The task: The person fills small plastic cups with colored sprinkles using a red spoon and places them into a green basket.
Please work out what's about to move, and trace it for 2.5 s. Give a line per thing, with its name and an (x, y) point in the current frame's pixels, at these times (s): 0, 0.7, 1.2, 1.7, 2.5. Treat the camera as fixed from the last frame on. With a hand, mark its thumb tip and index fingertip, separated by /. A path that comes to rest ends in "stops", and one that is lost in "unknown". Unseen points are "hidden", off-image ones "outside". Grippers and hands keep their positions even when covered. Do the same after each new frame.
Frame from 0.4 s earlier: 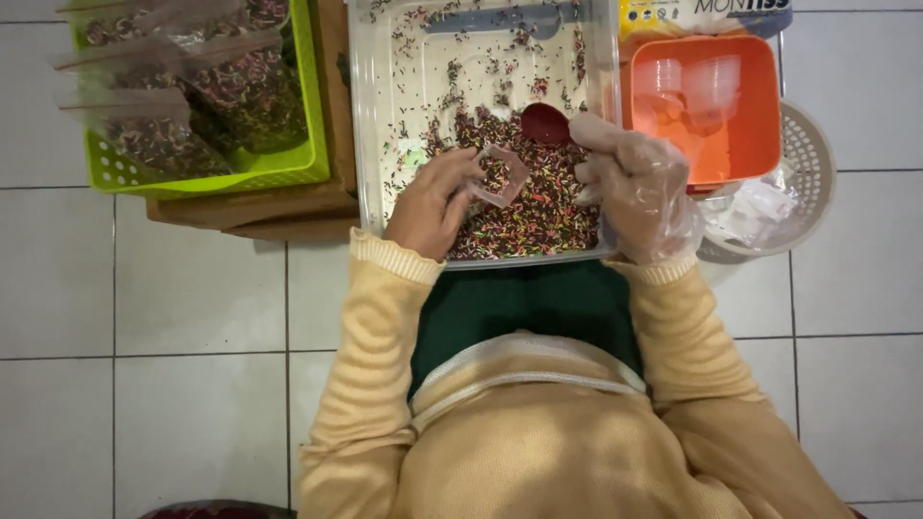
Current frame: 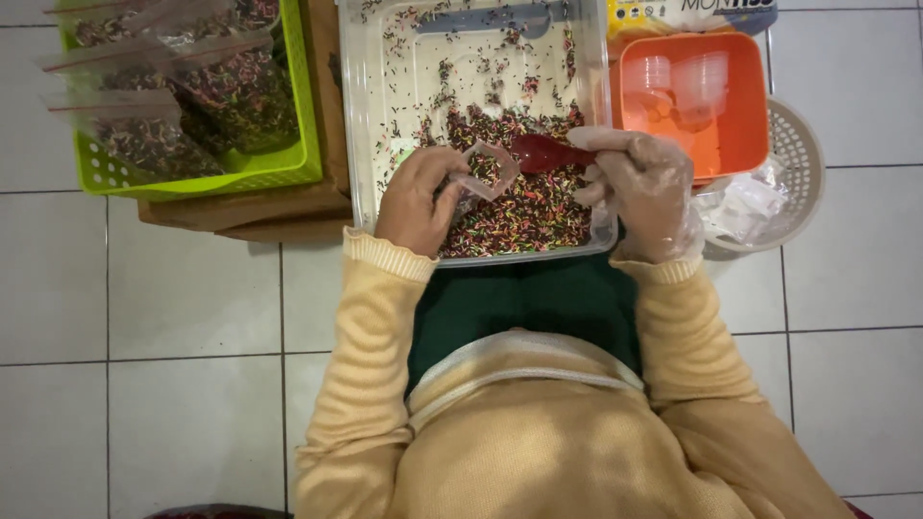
right hand: (599, 154)/(582, 139) (592, 176)/(588, 168) (595, 171)/(574, 156) (611, 172)/(599, 152) (601, 175)/(584, 156)

